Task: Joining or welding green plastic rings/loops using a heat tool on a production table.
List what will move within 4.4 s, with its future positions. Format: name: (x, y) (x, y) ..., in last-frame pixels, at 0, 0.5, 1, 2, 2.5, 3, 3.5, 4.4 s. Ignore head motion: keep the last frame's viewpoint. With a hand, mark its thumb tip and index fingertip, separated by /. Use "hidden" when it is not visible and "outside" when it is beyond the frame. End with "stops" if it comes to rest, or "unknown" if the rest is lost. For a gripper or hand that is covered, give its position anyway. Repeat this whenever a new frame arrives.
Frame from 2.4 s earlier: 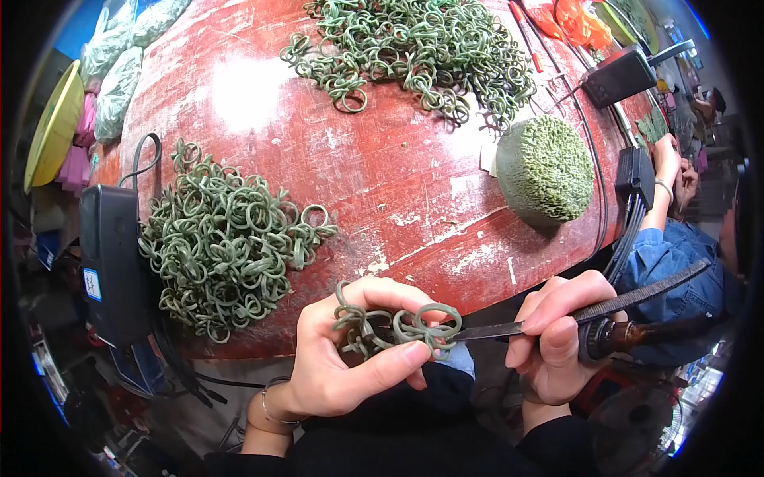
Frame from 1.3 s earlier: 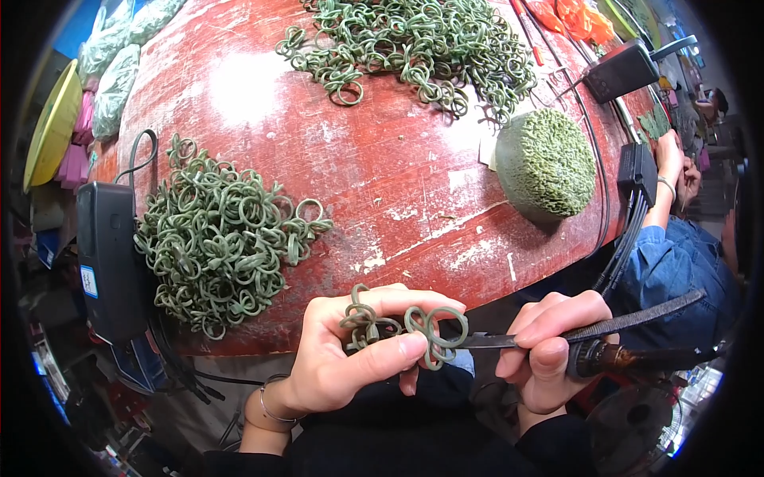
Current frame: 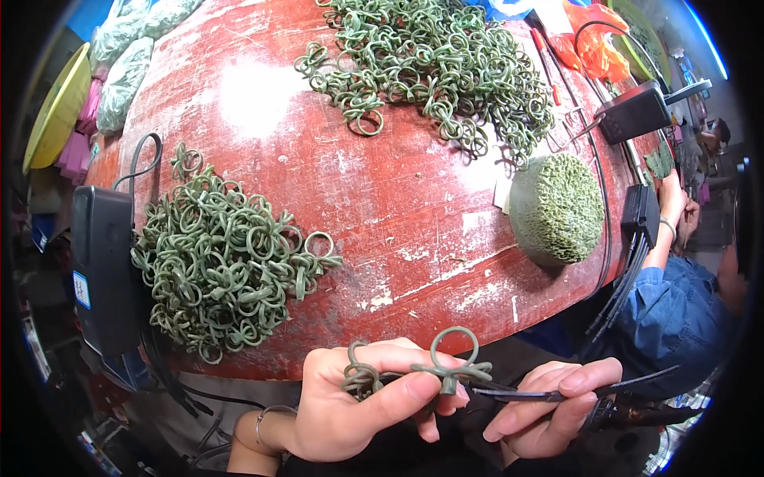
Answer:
black soldering iron: (615, 414) (592, 329) (501, 177) (580, 353) (589, 371) (625, 375) (638, 380) (637, 348)
flat metal file with blade tip: (573, 391) (568, 309) (494, 173) (578, 286) (591, 293) (606, 348) (613, 350) (607, 335)
small bunch of green plastic rings: (382, 376) (367, 357) (365, 337) (378, 336) (405, 351) (394, 371) (405, 394) (397, 356)
green plastic ring with bow: hidden hidden hidden (475, 326) (476, 349) (471, 358) (471, 367) (474, 366)
left hand: (425, 385)/(452, 365) (410, 352)/(435, 320) (380, 337)/(405, 307) (418, 345)/(440, 313) (466, 374)/(473, 322) (459, 375)/(473, 320) (453, 374)/(480, 338) (465, 384)/(475, 338)
right hand: (602, 399)/(569, 379) (526, 311)/(521, 280) (474, 182)/(478, 168) (505, 357)/(503, 340) (507, 378)/(507, 354) (547, 375)/(534, 350) (592, 353)/(561, 334) (614, 332)/(571, 334)

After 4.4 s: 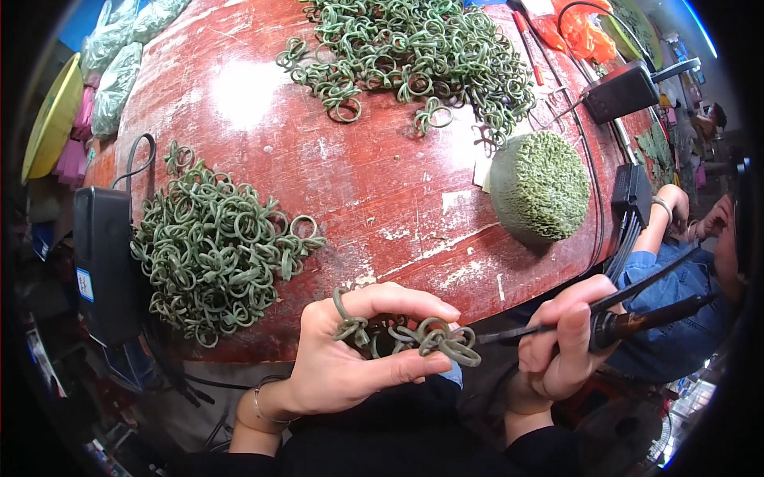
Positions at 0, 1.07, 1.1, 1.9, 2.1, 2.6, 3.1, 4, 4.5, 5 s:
black soldering iron: (621, 326) (555, 280) (558, 278) (507, 318) (489, 318) (480, 313) (480, 314) (490, 318) (491, 326) (501, 320)
flat metal file with blade tip: (587, 311) (570, 311) (574, 309) (536, 323) (523, 319) (521, 319) (521, 320) (525, 322) (519, 324) (510, 332)
small bunch of green plastic rings: (372, 333) (355, 309) (356, 305) (354, 302) (350, 300) (350, 300) (348, 301) (345, 300) (344, 306) (345, 316)
green plastic ring with bow: (449, 342) (412, 313) (412, 309) (415, 295) (415, 292) (415, 292) (413, 292) (411, 289) (410, 302) (412, 310)
left hand: (441, 361)/(448, 313) (418, 319)/(402, 291) (419, 318)/(404, 289) (410, 301)/(410, 266) (407, 301)/(405, 266) (405, 298)/(407, 264) (407, 303)/(399, 271) (405, 298)/(395, 267) (406, 313)/(393, 272) (399, 322)/(398, 286)
right hand: (591, 308)/(551, 311) (533, 293)/(564, 269) (536, 292)/(566, 270) (491, 341)/(507, 305) (472, 340)/(490, 307) (463, 336)/(488, 305) (464, 335)/(487, 306) (473, 338)/(488, 308) (457, 360)/(471, 311) (440, 369)/(459, 315)

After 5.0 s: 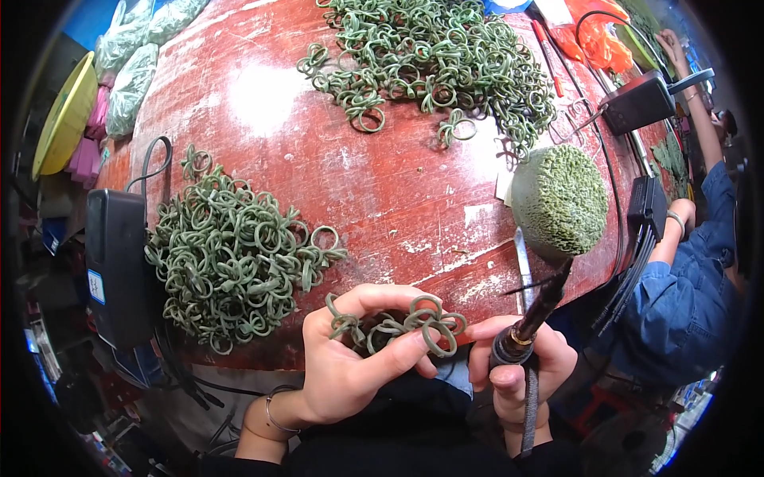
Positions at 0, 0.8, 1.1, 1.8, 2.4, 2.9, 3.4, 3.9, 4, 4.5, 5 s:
black soldering iron: (522, 334) (539, 381) (555, 329) (554, 321) (512, 138) (520, 155) (533, 325) (574, 376) (568, 379) (576, 331) (592, 334)
flat metal file with blade tip: (530, 346) (539, 350) (538, 340) (536, 342) (533, 191) (542, 208) (579, 315) (578, 344) (573, 341) (563, 323) (569, 318)
small bunch of green plastic rings: (368, 329) (373, 334) (367, 344) (370, 336) (379, 323) (390, 317) (384, 310) (383, 335) (382, 336) (381, 342) (381, 347)
green plastic ring with bow: (436, 324) (439, 331) (461, 325) (461, 328) (414, 316) hidden hidden hidden hidden hidden hidden
green plastic ring with bow: (456, 128) (456, 128) (456, 128) (456, 128) (456, 128) (469, 156) (466, 307) (470, 342) (470, 341) (457, 325) (444, 322)
left hand: (422, 336)/(422, 299) (428, 339)/(432, 305) (428, 347)/(432, 315) (427, 339)/(436, 314) (375, 309)/(400, 291) (374, 316)/(423, 249) (441, 310)/(445, 285) (446, 345)/(462, 325) (444, 343)/(458, 321) (456, 350)/(451, 283) (433, 334)/(435, 294)
right hand: (460, 383)/(480, 328) (441, 384)/(478, 339) (473, 347)/(486, 332) (470, 349)/(483, 334) (487, 169)/(493, 151) (489, 178)/(497, 173) (499, 324)/(506, 317) (488, 385)/(513, 343) (477, 386)/(504, 346) (496, 350)/(500, 331) (547, 315)/(532, 293)

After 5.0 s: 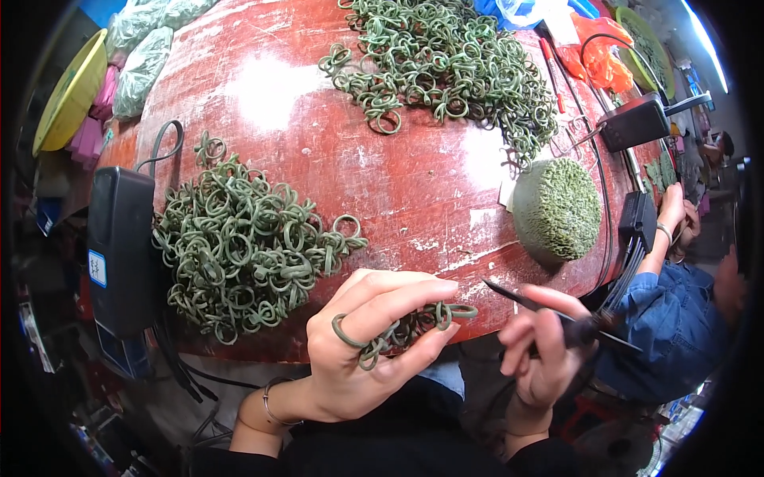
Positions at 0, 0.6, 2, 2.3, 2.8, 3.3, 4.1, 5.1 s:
black soldering iron: (583, 332) (600, 364) (578, 290) (550, 329) (500, 331) (495, 330) stops
flat metal file with blade tip: (561, 316) (555, 337) (584, 322) (556, 350) (521, 341) stops
green plastic ring with bow: (450, 314) (439, 314) (445, 303) (442, 300) (436, 299) stops
left hand: (436, 327)/(441, 288) (436, 326)/(445, 293) (424, 313)/(444, 281) (423, 309)/(439, 281) (418, 307)/(433, 282) (418, 307)/(430, 284) stops
right hand: (541, 313)/(527, 292) (538, 341)/(527, 317) (558, 301)/(575, 298) (521, 338)/(545, 316) (475, 351)/(499, 324) (471, 350)/(497, 323) stops

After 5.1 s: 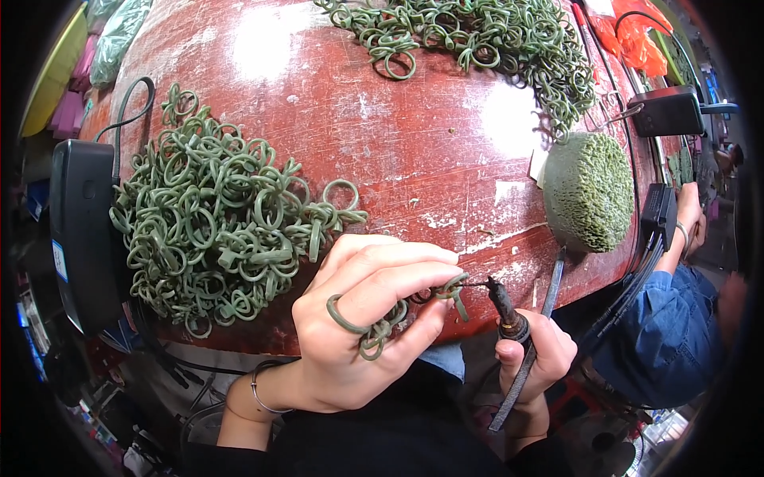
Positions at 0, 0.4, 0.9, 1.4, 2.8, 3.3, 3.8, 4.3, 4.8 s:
black soldering iron: (511, 321) (510, 321) (510, 321) hidden (506, 325) (506, 324) (507, 323) (533, 333) (541, 342)
small bunch of green plastic rings: (380, 327) (379, 328) (377, 326) (377, 326) (381, 324) (379, 324) (380, 323) (381, 321) (390, 338)
green plastic ring with bow: (451, 292) (452, 292) (452, 291) (452, 292) (454, 284) (454, 283) (459, 288) (464, 294) (466, 310)

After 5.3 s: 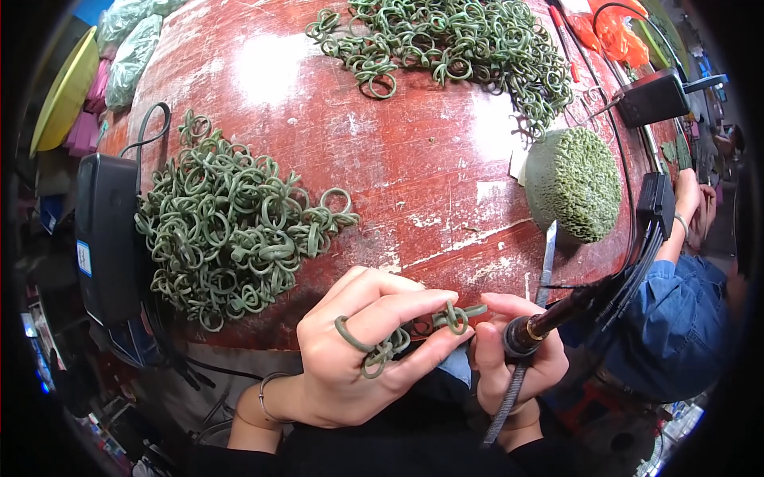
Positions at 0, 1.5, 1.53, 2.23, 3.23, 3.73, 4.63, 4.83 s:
black soldering iron: (534, 329) (579, 360) (576, 359) (550, 350) (569, 334) (570, 320) (533, 308) (524, 310)
flat metal file with blade tip: (531, 334) (560, 345) (559, 345) (541, 344) (559, 331) (560, 326) (540, 325) (538, 323)
small bunch of green plastic rings: (384, 348) (376, 356) (373, 357) (379, 335) (379, 361) (367, 368) (384, 335) (395, 335)
green plastic ring with bow: (460, 316) (478, 348) (474, 350) (461, 333) (485, 335) (477, 331) (454, 317) (461, 318)
left hand: (447, 336)/(438, 300) (452, 343)/(466, 317) (452, 345)/(465, 321) (443, 346)/(451, 318) (449, 341)/(454, 318) (447, 345)/(451, 324) (448, 343)/(453, 297) (456, 344)/(459, 301)
right hand: (467, 328)/(495, 298) (504, 369)/(515, 329) (500, 368)/(512, 328) (478, 356)/(489, 328) (502, 334)/(514, 313) (506, 323)/(510, 290) (471, 315)/(493, 291) (468, 313)/(496, 289)

